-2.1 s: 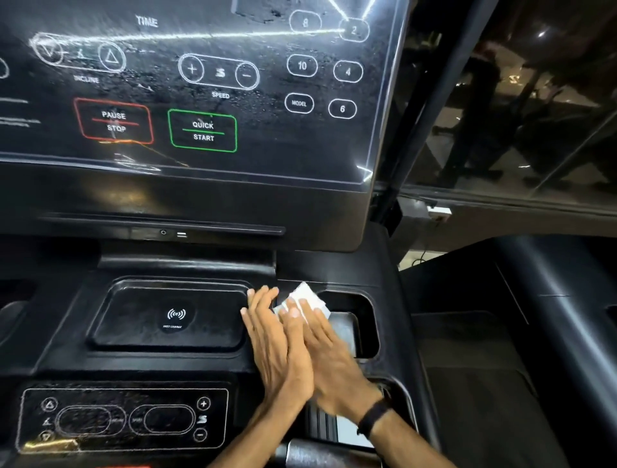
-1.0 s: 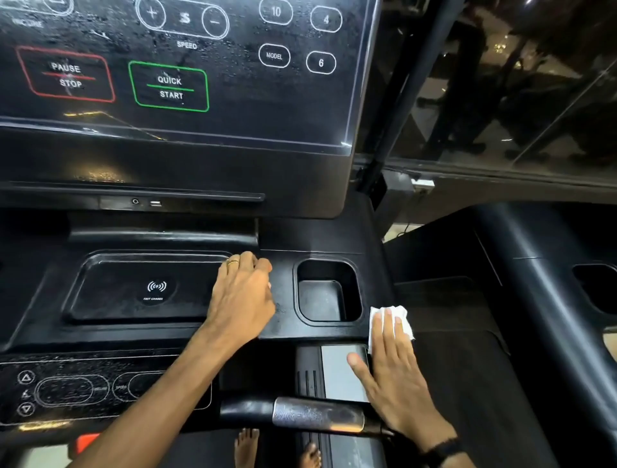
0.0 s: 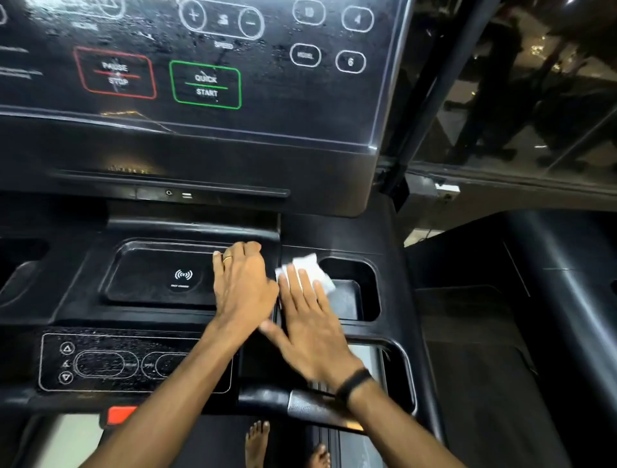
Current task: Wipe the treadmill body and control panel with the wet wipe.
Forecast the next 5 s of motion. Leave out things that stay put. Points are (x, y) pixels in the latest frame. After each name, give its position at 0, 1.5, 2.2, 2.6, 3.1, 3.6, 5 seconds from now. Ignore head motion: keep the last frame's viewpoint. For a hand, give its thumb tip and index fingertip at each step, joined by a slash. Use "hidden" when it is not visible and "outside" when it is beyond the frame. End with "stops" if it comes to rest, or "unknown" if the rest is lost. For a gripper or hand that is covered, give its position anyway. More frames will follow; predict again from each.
white wet wipe: (306, 276) (402, 273) (390, 256) (385, 313) (378, 310) (371, 306) (339, 302)
left hand: (257, 278)/(254, 240) (321, 337)/(298, 254) stops
right hand: (261, 317)/(285, 271) (372, 281)/(396, 257) (360, 272)/(379, 244) (353, 350)/(365, 304) (315, 306)/(335, 327) (352, 320)/(354, 326) (353, 300)/(336, 300)

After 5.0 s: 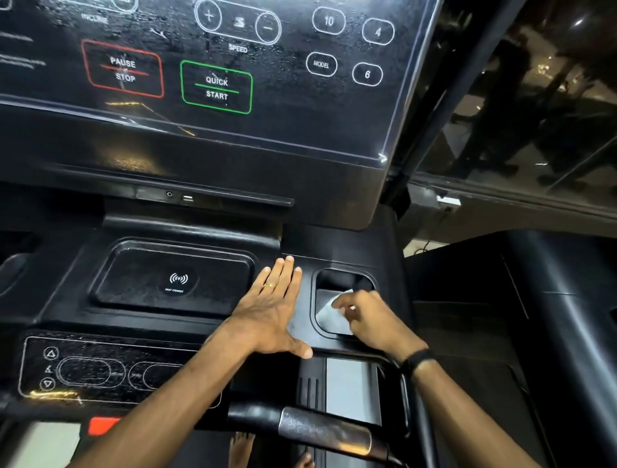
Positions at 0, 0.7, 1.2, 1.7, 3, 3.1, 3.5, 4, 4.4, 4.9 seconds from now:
white wet wipe: (335, 315) (311, 298) (286, 281) (249, 310) (205, 274) (162, 264) (158, 253) (200, 232) (226, 236) (109, 243)
left hand: (313, 351)/(298, 262) (313, 350)/(298, 262) (284, 301)/(272, 251) (122, 275)/(127, 255) (58, 243)/(66, 247) (57, 240)/(62, 247) (53, 251)/(64, 242) (52, 248)/(60, 244) stops
right hand: (350, 313)/(333, 312) (330, 325)/(326, 335) (284, 289)/(278, 296) (254, 365)/(233, 323) (209, 317)/(189, 282) (161, 308)/(146, 272) (148, 303)/(148, 259) (185, 275)/(193, 228) (210, 279)/(217, 231) (102, 284)/(94, 244)

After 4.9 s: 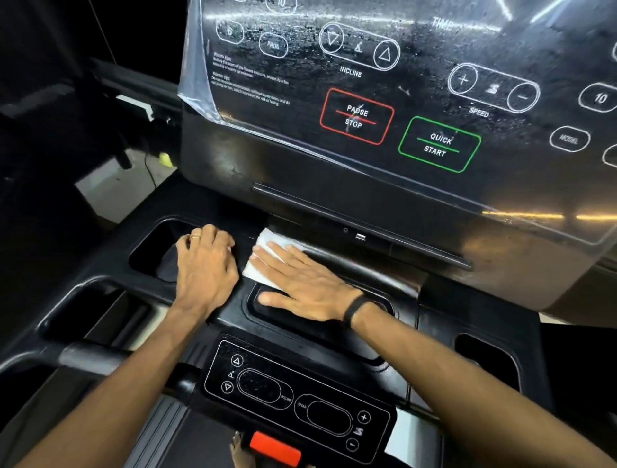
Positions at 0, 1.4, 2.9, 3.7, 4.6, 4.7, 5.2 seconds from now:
white wet wipe: (271, 258) (386, 348) (184, 293) (124, 226) (191, 257) (178, 267) (150, 244)
left hand: (225, 253)/(227, 249) (237, 254)/(237, 248) (77, 297)/(78, 270) (43, 281)/(35, 263) (99, 227)/(107, 221) (100, 226)/(108, 219) (95, 225)/(103, 218)
right hand: (262, 296)/(256, 254) (384, 390)/(371, 343) (178, 333)/(173, 289) (104, 247)/(115, 233) (175, 299)/(187, 252) (160, 308)/(171, 269) (124, 268)/(145, 250)

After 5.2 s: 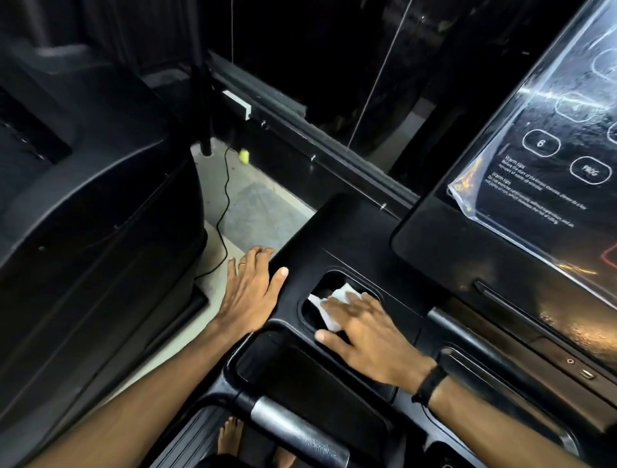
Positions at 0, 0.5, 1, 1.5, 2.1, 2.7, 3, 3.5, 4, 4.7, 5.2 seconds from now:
white wet wipe: (334, 304) (323, 304) (345, 316) (324, 296) (298, 272) (363, 232) (379, 268) (328, 221) (283, 251) (249, 315) (255, 305)
left hand: (281, 267)/(272, 251) (281, 265)/(271, 249) (279, 266)/(266, 251) (282, 264)/(269, 249) (270, 260)/(261, 244) (285, 262)/(269, 244) (309, 264)/(294, 236) (271, 245)/(266, 243) (186, 254)/(196, 255) (210, 263)/(218, 275) (191, 281)/(201, 288)
right hand: (317, 328)/(318, 303) (308, 326)/(304, 312) (303, 341)/(345, 346) (280, 326)/(295, 332) (289, 284)/(297, 257) (351, 233)/(367, 218) (368, 271)/(384, 263) (299, 227)/(324, 211) (273, 259)/(276, 249) (224, 345)/(239, 300) (241, 325)/(252, 286)

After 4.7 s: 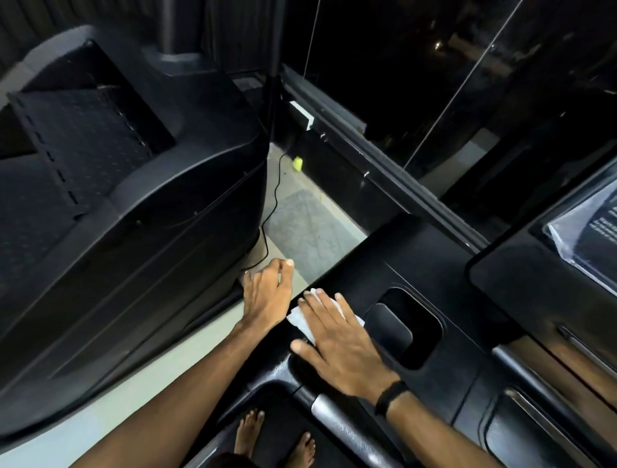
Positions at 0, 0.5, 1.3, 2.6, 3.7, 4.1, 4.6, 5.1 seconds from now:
white wet wipe: (316, 315) (321, 306) (226, 378) hidden (208, 397) outside outside outside
left hand: (286, 260)/(288, 272) (270, 273)/(273, 281) (182, 334)/(191, 352) (144, 340)/(158, 339) outside/(93, 438) outside outside outside
right hand: (294, 337)/(305, 298) (311, 322)/(318, 287) (193, 405)/(210, 373) (142, 410)/(164, 406) (167, 417)/(207, 369) outside outside outside

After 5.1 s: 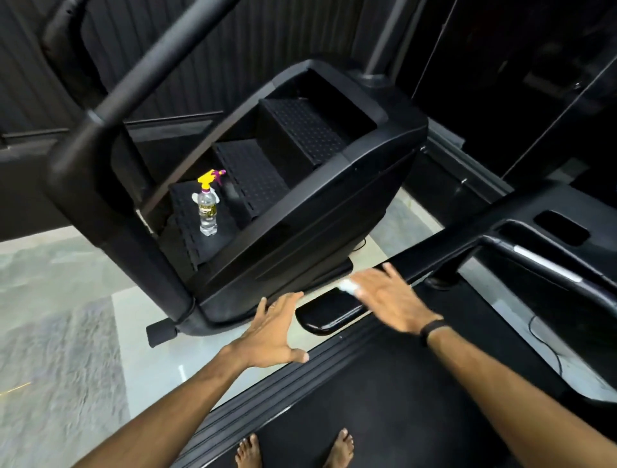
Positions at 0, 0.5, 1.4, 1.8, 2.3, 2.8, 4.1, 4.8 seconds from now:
white wet wipe: (350, 287) (289, 322) hidden hidden (433, 240) (434, 244) (464, 249) hidden
left hand: (311, 354)/(301, 289) (270, 342)/(272, 289) (262, 306)/(263, 288) (303, 279)/(306, 279) (370, 248)/(362, 262) (404, 235)/(396, 248) (420, 274)/(399, 250) (422, 273)/(399, 251)
right hand: (357, 286)/(344, 278) (287, 317)/(287, 316) (288, 320)/(309, 313) (355, 261)/(368, 265) (425, 236)/(429, 245) (425, 244)/(424, 249) (459, 232)/(466, 249) (473, 246)/(457, 252)

